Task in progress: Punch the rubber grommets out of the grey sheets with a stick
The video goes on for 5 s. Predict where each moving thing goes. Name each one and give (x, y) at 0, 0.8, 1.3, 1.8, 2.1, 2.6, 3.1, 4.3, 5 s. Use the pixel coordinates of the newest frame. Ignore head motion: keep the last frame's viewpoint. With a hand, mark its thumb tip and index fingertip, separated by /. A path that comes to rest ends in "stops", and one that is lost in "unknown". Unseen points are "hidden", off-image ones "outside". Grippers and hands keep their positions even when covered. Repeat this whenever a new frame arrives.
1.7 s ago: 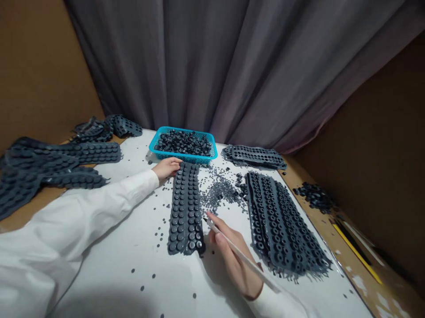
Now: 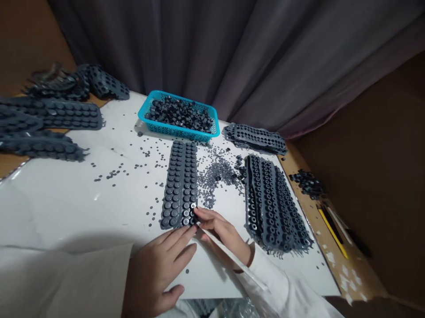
white stick: (232, 257) (231, 242) (227, 229) (226, 236) (227, 222) (227, 218) (220, 222) (224, 215) (225, 204)
right hand: (201, 238)/(199, 231) (204, 222)/(202, 216) (208, 207)/(204, 202) (202, 209)/(198, 204) (202, 205)/(200, 200) (202, 208)/(199, 203) (203, 198)/(199, 195) (200, 201)/(197, 196) (201, 190)/(199, 188)

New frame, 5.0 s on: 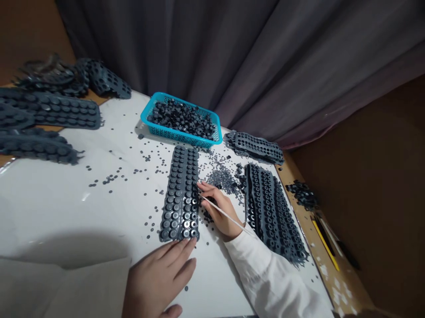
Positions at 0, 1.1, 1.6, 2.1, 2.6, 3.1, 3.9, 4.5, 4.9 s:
white stick: (228, 216) (278, 184) (232, 185) (222, 212) (226, 190) (221, 199) (221, 192) (220, 183) (219, 181)
left hand: (167, 299)/(194, 262) (163, 303)/(195, 262) (160, 304)/(195, 261) (164, 303)/(194, 260) (167, 296)/(194, 260) (163, 301)/(194, 260) (161, 300)/(193, 261) (164, 290)/(193, 261) (173, 273)/(193, 261)
right hand: (203, 201)/(201, 198) (243, 178)/(247, 183) (207, 183)/(206, 185) (199, 194)/(196, 192) (210, 178)/(207, 175) (202, 186)/(199, 185) (201, 180)/(199, 179) (202, 176)/(201, 175) (203, 169)/(200, 167)

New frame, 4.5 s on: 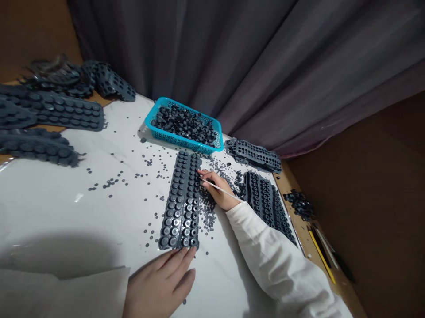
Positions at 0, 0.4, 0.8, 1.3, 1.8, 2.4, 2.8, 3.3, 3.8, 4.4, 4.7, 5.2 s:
white stick: (222, 191) (220, 189) (219, 194) (221, 184) (229, 175) (237, 189) (235, 191) (223, 195) (220, 189) (230, 182) (225, 184) (229, 180)
grey rubber grommet sheet: (183, 197) (186, 198) (186, 197) (190, 196) (188, 197) (191, 197) (192, 198) (189, 200) stops
left hand: (161, 303)/(191, 271) (171, 285)/(191, 271) (160, 299)/(191, 270) (178, 273)/(193, 269) (176, 274)/(194, 268) (181, 243)/(190, 248) (187, 244)/(193, 251) (185, 274)/(192, 268) (181, 281)/(191, 270) (166, 286)/(190, 271) (166, 286)/(189, 272) (171, 282)/(188, 270)
right hand: (204, 183)/(202, 182) (205, 176)/(202, 174) (203, 180)/(200, 177) (208, 172)/(205, 167) (216, 166)/(214, 165) (221, 177)/(221, 178) (217, 180)/(216, 182) (209, 182)/(207, 181) (210, 174)/(205, 174) (212, 175)/(212, 177) (212, 174)/(211, 175) (214, 172)/(214, 173)

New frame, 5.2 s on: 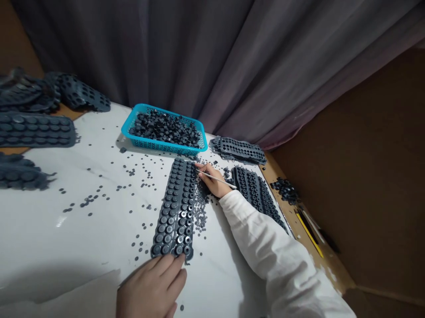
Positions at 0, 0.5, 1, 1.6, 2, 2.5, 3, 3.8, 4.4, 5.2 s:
white stick: (216, 178) (217, 177) (218, 176) (219, 174) (216, 178) (218, 172) (217, 175) (213, 173) (225, 165) (222, 181)
left hand: (167, 292)/(185, 275) (166, 293)/(185, 276) (164, 294)/(184, 275) (163, 296)/(184, 274) (163, 296)/(185, 274) (159, 298)/(185, 274) (162, 297)/(185, 275) (163, 296)/(185, 275) (162, 295)/(185, 273) (165, 285)/(188, 270)
right hand: (200, 173)/(201, 174) (200, 172)/(201, 172) (200, 171)/(202, 172) (202, 168)/(202, 169) (200, 171)/(198, 171) (203, 166)/(203, 166) (202, 169)/(202, 170) (204, 162)/(202, 164) (213, 159)/(213, 161) (209, 174)/(207, 175)

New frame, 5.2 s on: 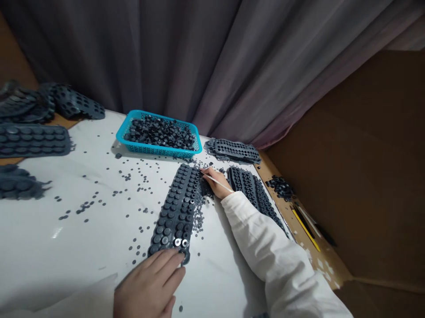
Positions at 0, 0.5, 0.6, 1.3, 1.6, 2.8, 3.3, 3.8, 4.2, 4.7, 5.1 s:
white stick: (217, 182) (225, 170) (226, 170) (243, 193) (261, 202) (258, 203) (238, 235) (223, 276) (223, 294) (228, 262) (228, 267)
grey rubber grommet sheet: (178, 209) (179, 209) (178, 209) (181, 218) (179, 217) (165, 210) (168, 206) (172, 204) stops
left hand: (163, 287)/(186, 271) (166, 290)/(186, 273) (167, 291)/(187, 274) (205, 192)/(204, 192) (219, 187)/(212, 189) (180, 167)/(179, 164) (172, 180)/(172, 176) (167, 273)/(176, 255) stops
right hand: (204, 176)/(202, 176) (212, 163)/(212, 162) (213, 163)/(213, 164) (222, 188)/(219, 191) (242, 187)/(238, 190) (238, 189)/(233, 192) (206, 230)/(204, 232) (193, 263)/(190, 264) (192, 257)/(189, 262) (194, 260)/(193, 260) (194, 264)/(192, 263)

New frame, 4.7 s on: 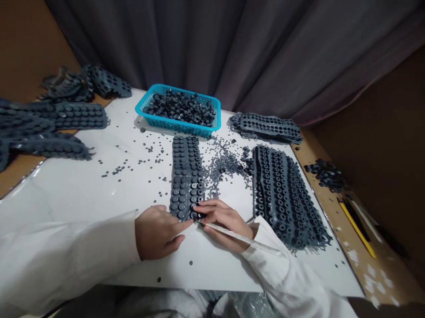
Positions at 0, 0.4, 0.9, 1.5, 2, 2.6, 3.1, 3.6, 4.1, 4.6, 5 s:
white stick: (239, 237) (239, 242) (237, 245) (236, 261) (239, 246) (238, 240) (236, 234) (231, 228) (232, 219) (233, 208) (233, 203)
left hand: (180, 231)/(191, 222) (180, 231)/(191, 221) (180, 231)/(191, 221) (178, 232)/(191, 221) (178, 233)/(191, 221) (178, 232)/(190, 221) (177, 233)/(191, 221) (179, 234)/(193, 221) (184, 219)/(188, 222) (184, 215)/(179, 228) (187, 214)/(181, 226)
right hand: (204, 228)/(204, 227) (204, 231)/(203, 229) (204, 229)/(201, 229) (202, 224)/(201, 228) (214, 209)/(209, 208) (202, 221)/(199, 219) (204, 213)/(202, 211) (207, 199)/(202, 198) (202, 202)/(199, 202) (212, 185)/(206, 181) (204, 192)/(201, 192)

